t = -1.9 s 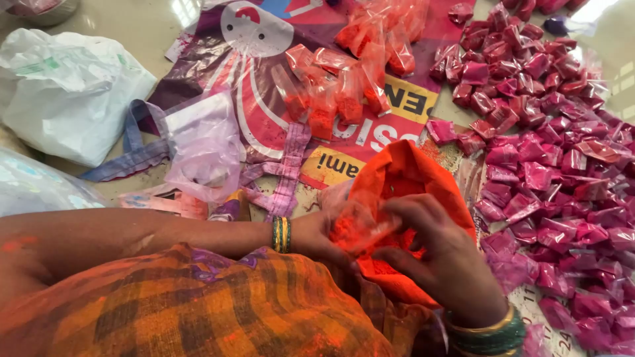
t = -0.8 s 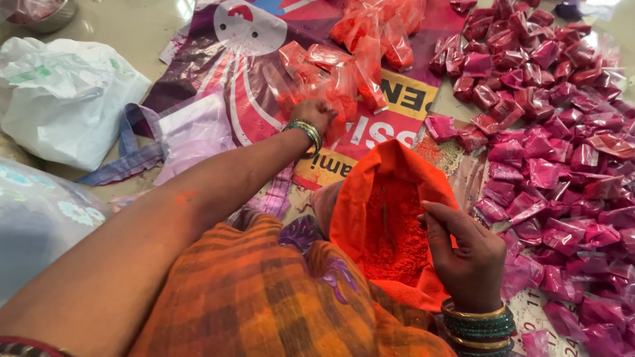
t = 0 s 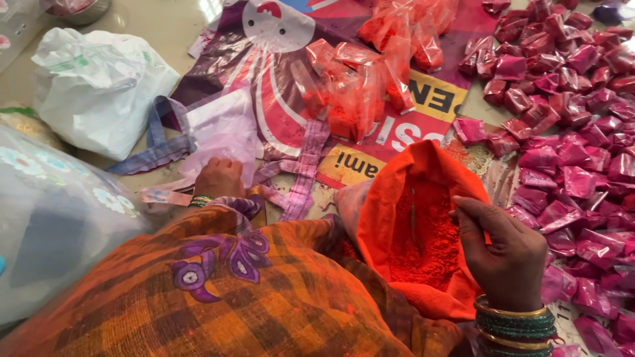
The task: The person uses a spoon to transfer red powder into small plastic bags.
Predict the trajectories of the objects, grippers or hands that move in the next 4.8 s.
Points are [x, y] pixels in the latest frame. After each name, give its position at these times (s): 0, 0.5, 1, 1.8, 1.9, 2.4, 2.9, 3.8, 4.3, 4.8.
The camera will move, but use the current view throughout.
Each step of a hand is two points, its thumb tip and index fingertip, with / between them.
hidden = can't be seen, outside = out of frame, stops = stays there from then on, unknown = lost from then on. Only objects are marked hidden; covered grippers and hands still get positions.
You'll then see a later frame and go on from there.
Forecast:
small clear plastic bag: hidden hidden hidden hidden hidden [240, 173] [362, 211] [364, 238] [379, 245] [376, 228]
left hand: [245, 183]/[238, 171] [237, 177]/[235, 166] [238, 166]/[237, 163] [232, 168]/[233, 162] [227, 166]/[227, 160] [242, 161]/[224, 159] [363, 187]/[349, 193] [368, 218]/[366, 205] [375, 282]/[420, 219] [367, 267]/[399, 204]
right hand: [461, 213]/[462, 197] [440, 214]/[439, 198] [443, 217]/[440, 198] [437, 223]/[433, 203] [437, 224]/[433, 204] [441, 223]/[436, 205] [407, 228]/[403, 201] [370, 273]/[367, 237] [388, 278]/[366, 251] [436, 232]/[431, 223]

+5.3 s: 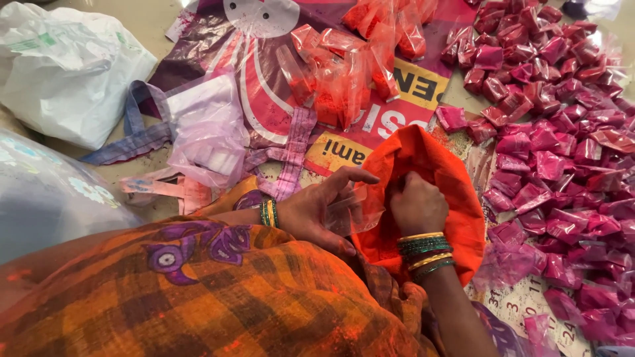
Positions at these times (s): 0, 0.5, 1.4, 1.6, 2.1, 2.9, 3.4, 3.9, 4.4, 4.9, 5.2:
small metal spoon: hidden hidden [417, 201] [426, 195] [457, 196] [375, 215] [406, 209] [424, 191] [454, 194] [412, 199] [377, 211]
small clear plastic bag: [355, 210] [351, 205] [351, 202] [358, 208] [364, 206] [363, 207] [345, 197] [356, 202] [366, 206] [372, 209] [365, 205]
left hand: [348, 255]/[374, 182] [345, 250]/[367, 174] [347, 247]/[366, 174] [352, 249]/[371, 180] [360, 236]/[375, 167] [363, 228]/[368, 161] [349, 226]/[346, 157] [361, 235]/[360, 163] [370, 238]/[373, 164] [374, 239]/[382, 167] [370, 235]/[374, 165]
right hand: [397, 192]/[408, 187] [409, 202]/[418, 191] [427, 192]/[431, 198] [444, 191]/[448, 193] [502, 193]/[505, 194] [390, 241]/[396, 241] [415, 194]/[421, 203] [447, 187]/[450, 188] [495, 190]/[500, 189] [437, 197]/[437, 197] [395, 237]/[400, 237]

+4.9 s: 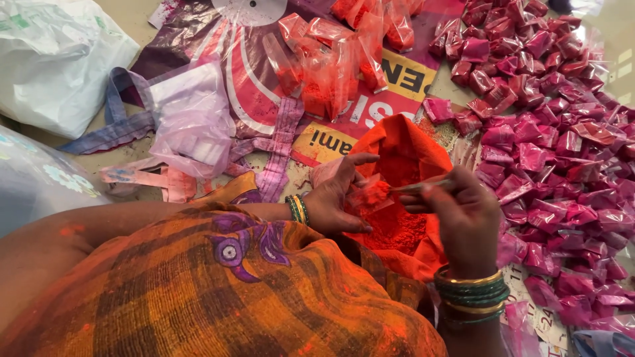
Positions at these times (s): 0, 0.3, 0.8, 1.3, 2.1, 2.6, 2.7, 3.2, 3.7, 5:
small metal spoon: [409, 187] [378, 197] [400, 200] [417, 182] [416, 185] [400, 181] [428, 174] [419, 177] [410, 179] [410, 179]
small clear plastic bag: [365, 198] [359, 194] [345, 188] [348, 191] [364, 197] [356, 192] [355, 191] [353, 192] [354, 211] [368, 197]
left hand: [368, 228]/[376, 157] [363, 224]/[368, 155] [348, 216]/[342, 149] [351, 222]/[349, 154] [364, 231]/[370, 160] [362, 225]/[363, 151] [361, 224]/[363, 151] [360, 220]/[359, 151] [350, 233]/[357, 203] [345, 200]/[349, 190]
right hand: [431, 186]/[431, 186] [393, 224]/[398, 224] [401, 191]/[403, 193] [438, 180]/[443, 181] [446, 185]/[448, 186] [419, 219]/[422, 222] [454, 206]/[455, 218] [384, 208]/[386, 178] [392, 221]/[379, 214] [395, 201]/[387, 190]

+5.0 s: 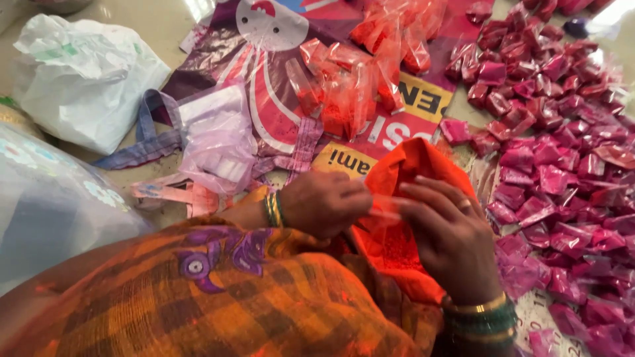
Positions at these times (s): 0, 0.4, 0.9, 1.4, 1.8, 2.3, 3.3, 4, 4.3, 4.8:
small clear plastic bag: [379, 211] [321, 129] [314, 102] [309, 107] stops
small clear plastic bag: hidden hidden hidden hidden hidden hidden hidden [375, 209] [378, 215] [367, 231]
left hand: [358, 213]/[362, 204] [310, 125]/[308, 122] [306, 104]/[303, 80] [247, 165]/[242, 153] [230, 164]/[227, 154] [221, 160]/[220, 153] [226, 166]/[223, 160] [363, 204]/[358, 194] [358, 203]/[358, 201] [365, 225]/[351, 216]
right hand: [407, 216]/[399, 205] [433, 214]/[417, 181] [426, 221]/[412, 197] [434, 215]/[421, 193] [431, 214]/[416, 195] [428, 213]/[417, 195] [418, 219]/[409, 202] [393, 225]/[403, 179] [387, 219]/[384, 207] [380, 220]/[397, 174]

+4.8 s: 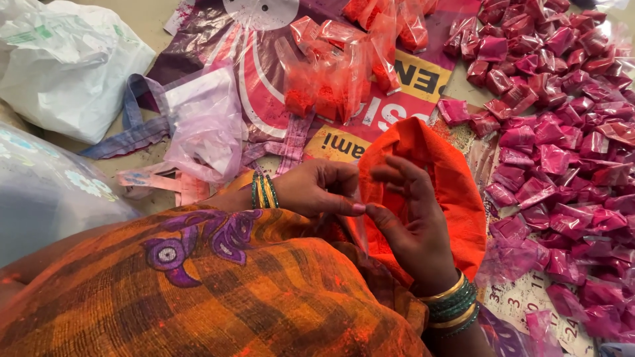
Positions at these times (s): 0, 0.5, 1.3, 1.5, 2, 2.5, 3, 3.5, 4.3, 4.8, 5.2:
small metal spoon: [409, 184] [409, 184] [409, 184] [409, 184] [409, 184] [409, 184] [409, 184] [409, 184] [409, 194] [409, 198] [427, 194]
small clear plastic bag: [359, 218] [362, 210] [358, 228] [354, 234] [336, 233] [346, 217] [354, 222] [351, 222] [344, 217] stops
left hand: [357, 212]/[343, 204] [355, 201]/[358, 202] [349, 215]/[348, 211] [350, 223]/[341, 218] [338, 214]/[335, 204] [350, 245]/[365, 173] [355, 260]/[386, 191] [344, 260]/[368, 192] [335, 250]/[358, 188] [332, 249]/[354, 183] [337, 248]/[360, 186]
right hand: [371, 207]/[388, 158] [372, 216]/[379, 179] [359, 226]/[348, 201] [367, 221]/[356, 208] [352, 262]/[355, 244] [357, 252]/[342, 223] [377, 270]/[345, 239] [435, 202]/[422, 194] [405, 194]/[416, 186] [429, 192]/[433, 193] [475, 184]/[478, 182]

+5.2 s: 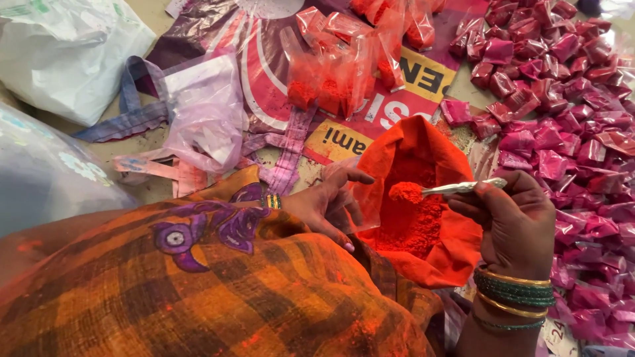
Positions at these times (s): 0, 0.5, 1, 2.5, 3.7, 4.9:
small metal spoon: [449, 188] [406, 195] [444, 189] [446, 196] [411, 207] [419, 203]
small clear plastic bag: [355, 209] [356, 211] [349, 214] stops
right hand: [487, 183]/[491, 182] [443, 193]/[449, 190] [479, 190]/[482, 184] [490, 194]/[498, 195] [416, 193]/[421, 201] [469, 200]/[472, 200]

